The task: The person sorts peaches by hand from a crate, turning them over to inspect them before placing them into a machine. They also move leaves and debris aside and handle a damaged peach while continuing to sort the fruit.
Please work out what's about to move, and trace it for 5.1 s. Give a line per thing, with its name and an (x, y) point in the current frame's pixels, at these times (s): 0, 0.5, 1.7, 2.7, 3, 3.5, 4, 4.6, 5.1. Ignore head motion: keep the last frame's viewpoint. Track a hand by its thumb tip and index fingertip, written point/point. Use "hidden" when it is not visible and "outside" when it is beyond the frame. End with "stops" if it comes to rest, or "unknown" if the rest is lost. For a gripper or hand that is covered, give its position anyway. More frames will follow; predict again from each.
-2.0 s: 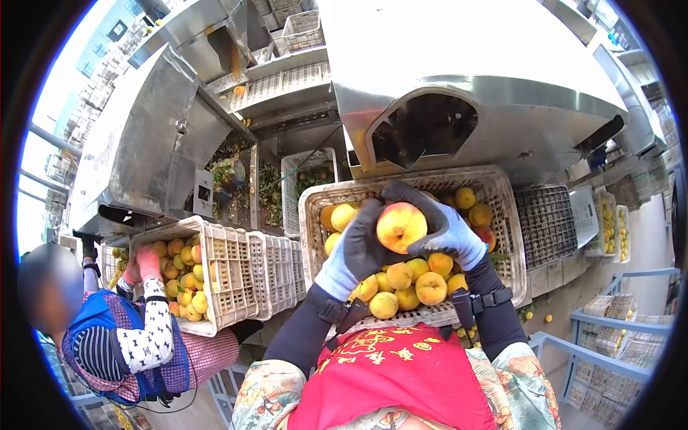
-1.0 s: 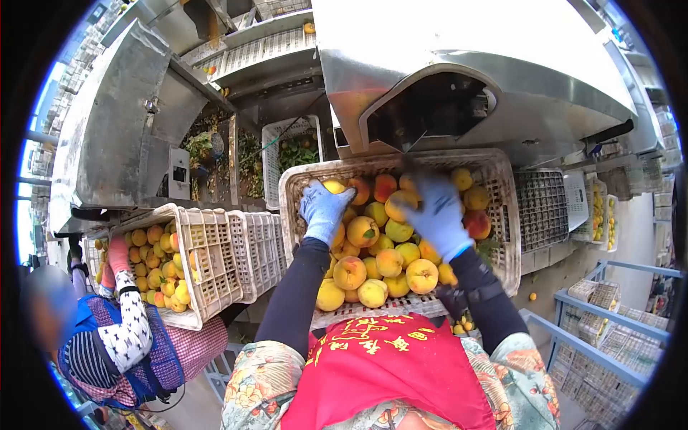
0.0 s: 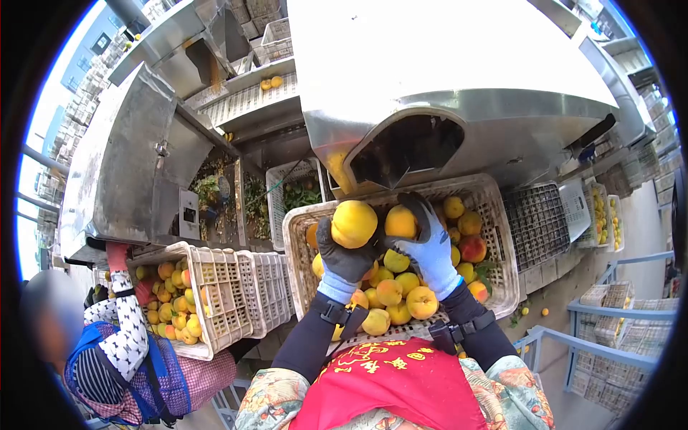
yellow peach: (354, 224) (337, 231) (383, 142) hidden hidden hidden hidden hidden hidden
orange-yellow peach: (401, 223) (383, 176) hidden hidden hidden hidden hidden hidden hidden
yellow peach with pink blush: hidden hidden (343, 249) (343, 241) (348, 224) (353, 221) (377, 229) (388, 140) hidden
greenish-yellow peach: (397, 259) (397, 259) (397, 259) (387, 250) (393, 203) hidden hidden hidden hidden
left hand: (319, 223)/(357, 206) (308, 230)/(338, 212) (368, 273)/(357, 242) (311, 245)/(363, 225) (339, 237)/(347, 212) (324, 218)/(349, 206) (353, 219)/(365, 201) (384, 306)/(401, 279) (373, 265)/(380, 252)
right hand: (387, 244)/(407, 193) (369, 198)/(401, 149) (375, 161)/(407, 124) (388, 281)/(392, 217) (374, 229)/(406, 180) (374, 164)/(400, 129) (364, 257)/(394, 193) (373, 156)/(405, 120) (416, 257)/(423, 231)

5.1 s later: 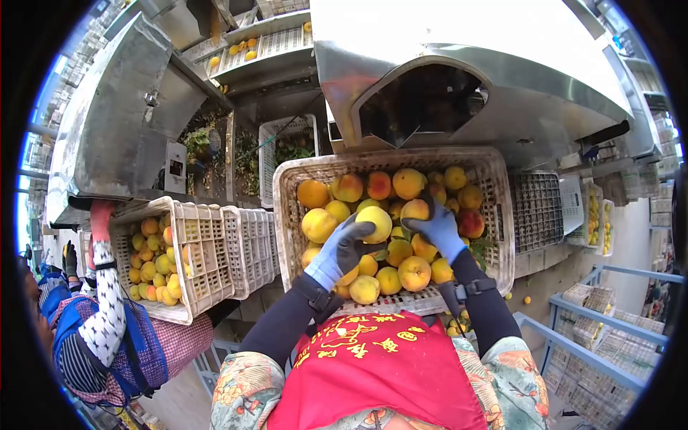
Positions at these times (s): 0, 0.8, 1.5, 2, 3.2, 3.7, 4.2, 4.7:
yellow peach: (373, 225) (345, 178) (384, 188) (400, 145) hidden hidden hidden hidden
orange-yellow peach: (415, 213) (397, 144) hidden hidden hidden hidden hidden hidden
yellow peach: hidden hidden hidden hidden hidden (372, 213) (378, 205) (383, 190)
left hand: (370, 228)/(378, 215) (335, 188)/(347, 159) (355, 186)/(365, 167) (361, 183)/(353, 164) (369, 167)/(370, 150) (338, 225)/(311, 194) (291, 207)/(334, 196) (282, 201)/(344, 175)
right hand: (414, 224)/(423, 199) (379, 171)/(425, 121) (373, 213)/(398, 155) (376, 163)/(423, 124) (374, 197)/(423, 139) (383, 146)/(418, 120) (374, 216)/(379, 192) (374, 219)/(398, 155)

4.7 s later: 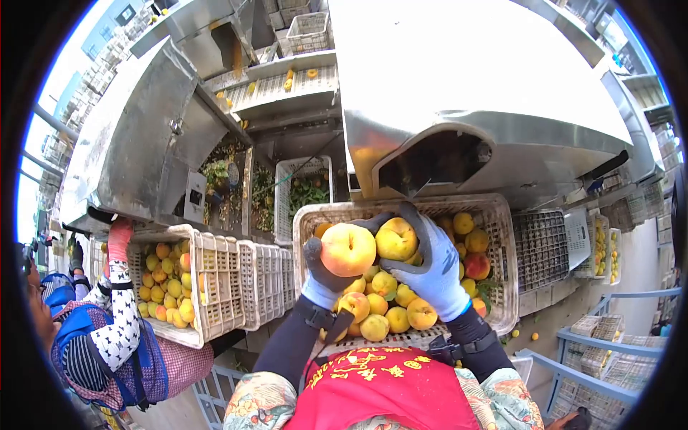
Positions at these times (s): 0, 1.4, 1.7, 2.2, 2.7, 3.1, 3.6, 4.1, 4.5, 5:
large pink-blushed peach: (347, 249) (407, 168) hidden hidden hidden hidden hidden hidden hidden hidden
red and yellow peach: (354, 306) hidden (353, 303) (382, 285) (368, 244) (366, 238) (396, 235) (405, 150) hidden hidden
golden peach with crease: (421, 313) (421, 313) (421, 313) (424, 287) (427, 230) (402, 154) hidden hidden hidden hidden
yellow peach with crease: hidden hidden hidden hidden hidden hidden hidden (408, 293) (404, 297) (402, 274)
left hand: (305, 245)/(361, 223) (381, 311)/(384, 289) (373, 340)/(392, 323) (376, 290)/(397, 273) (344, 244)/(377, 226) (336, 231)/(368, 225) (360, 228)/(394, 228) (376, 317)/(380, 293) (370, 314)/(382, 298) (384, 274)/(395, 266)
right hand: (388, 265)/(411, 208) (393, 190)/(438, 154) (407, 261)/(420, 224) (416, 296)/(434, 264) (405, 253)/(452, 205) (395, 172)/(429, 138) (378, 259)/(414, 202) (392, 170)/(428, 136) (412, 309)/(401, 280) (397, 302)/(411, 244)

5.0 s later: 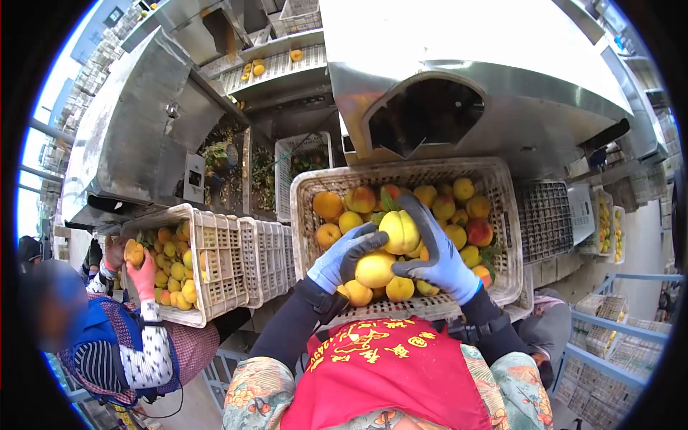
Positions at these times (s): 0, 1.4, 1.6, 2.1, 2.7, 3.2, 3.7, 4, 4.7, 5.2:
large golden peach: (375, 269) (372, 194) (389, 195) (408, 158) hidden hidden hidden hidden hidden hidden
red and orange peach: hidden hidden hidden hidden (354, 290) (358, 266) (372, 230) (382, 208) (384, 188) (401, 148)
blemished yellow peach: hidden hidden hidden hidden (378, 247) (393, 225) (389, 182) (406, 145) hidden hidden
left hand: (382, 235)/(393, 228) (339, 185)/(376, 177) (355, 180)/(391, 177) (360, 166)/(375, 167) (342, 310)/(357, 290) (340, 253)/(365, 243) (378, 216)/(382, 190) (365, 179)/(387, 179) (358, 180)/(381, 173) (357, 169)/(389, 179)
right hand: (396, 263)/(407, 201) (379, 223)/(397, 167) (376, 227)/(405, 165) (384, 185)/(433, 141) (388, 244)/(368, 220) (398, 237)/(387, 206) (380, 209)/(407, 160) (392, 166)/(429, 128) (370, 217)/(407, 154) (383, 176)/(429, 131)

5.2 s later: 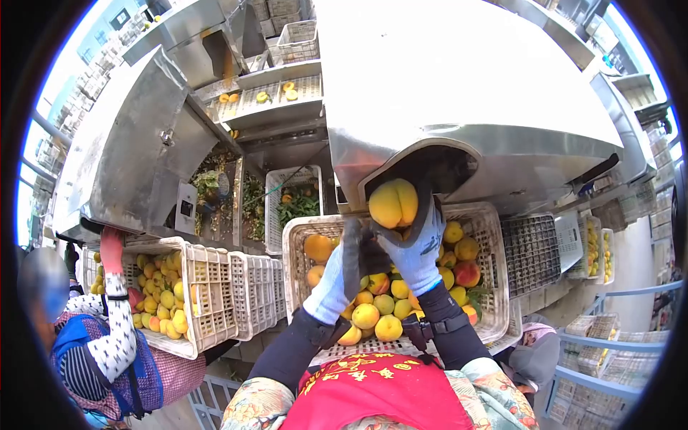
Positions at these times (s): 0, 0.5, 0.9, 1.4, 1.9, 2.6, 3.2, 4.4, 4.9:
golden peach: hidden hidden (350, 292) (361, 303) (365, 269) (357, 240) (395, 199) hidden hidden
red-blushed yellow peach: (388, 328) (388, 328) (391, 325) (385, 280) (403, 211) hidden hidden hidden hidden
yellow peach: hidden hidden hidden hidden hidden hidden (366, 298) (353, 241) (356, 240)
orange peach: hidden hidden hidden hidden hidden hidden (422, 296) (399, 243) hidden
left hand: (350, 224)/(381, 230) (340, 313)/(334, 285) (356, 295)/(343, 277) (363, 279)/(376, 275) (369, 258)/(367, 235) (331, 233)/(365, 227) (380, 296)/(377, 282) (316, 239)/(373, 223) (326, 233)/(353, 225)
right hand: (375, 230)/(422, 187) (382, 266)/(385, 232) (384, 329)/(383, 297) (391, 299)/(395, 251) (391, 238)/(414, 187) (378, 246)/(389, 205) (384, 212)/(417, 173) (376, 270)/(417, 216) (380, 177)/(421, 144)

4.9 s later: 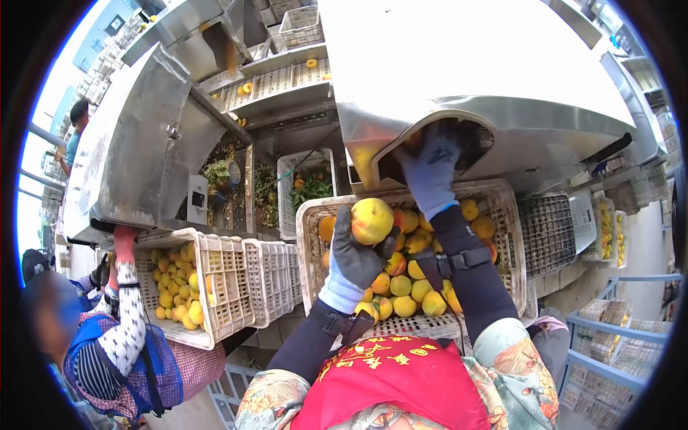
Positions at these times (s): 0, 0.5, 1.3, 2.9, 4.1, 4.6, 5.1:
yellow peach: (371, 220) (400, 213) hidden hidden hidden hidden hidden
yellow peach: hidden hidden hidden hidden (346, 239) (367, 236) (371, 226)
orange-yellow peach: hidden hidden hidden hidden (414, 246) (407, 239) (409, 151)
left hand: (340, 213)/(368, 205) (367, 214)/(398, 213) (374, 321)/(386, 310) (353, 221)/(371, 201) (359, 256)/(351, 237) (355, 244)/(378, 224) (382, 250)/(364, 202)
right hand: (393, 155)/(433, 120) (383, 242)/(421, 183) (453, 271)/(448, 243) (374, 242)/(390, 185) (405, 254)/(420, 235) (394, 264)/(421, 212) (399, 172)/(430, 145)

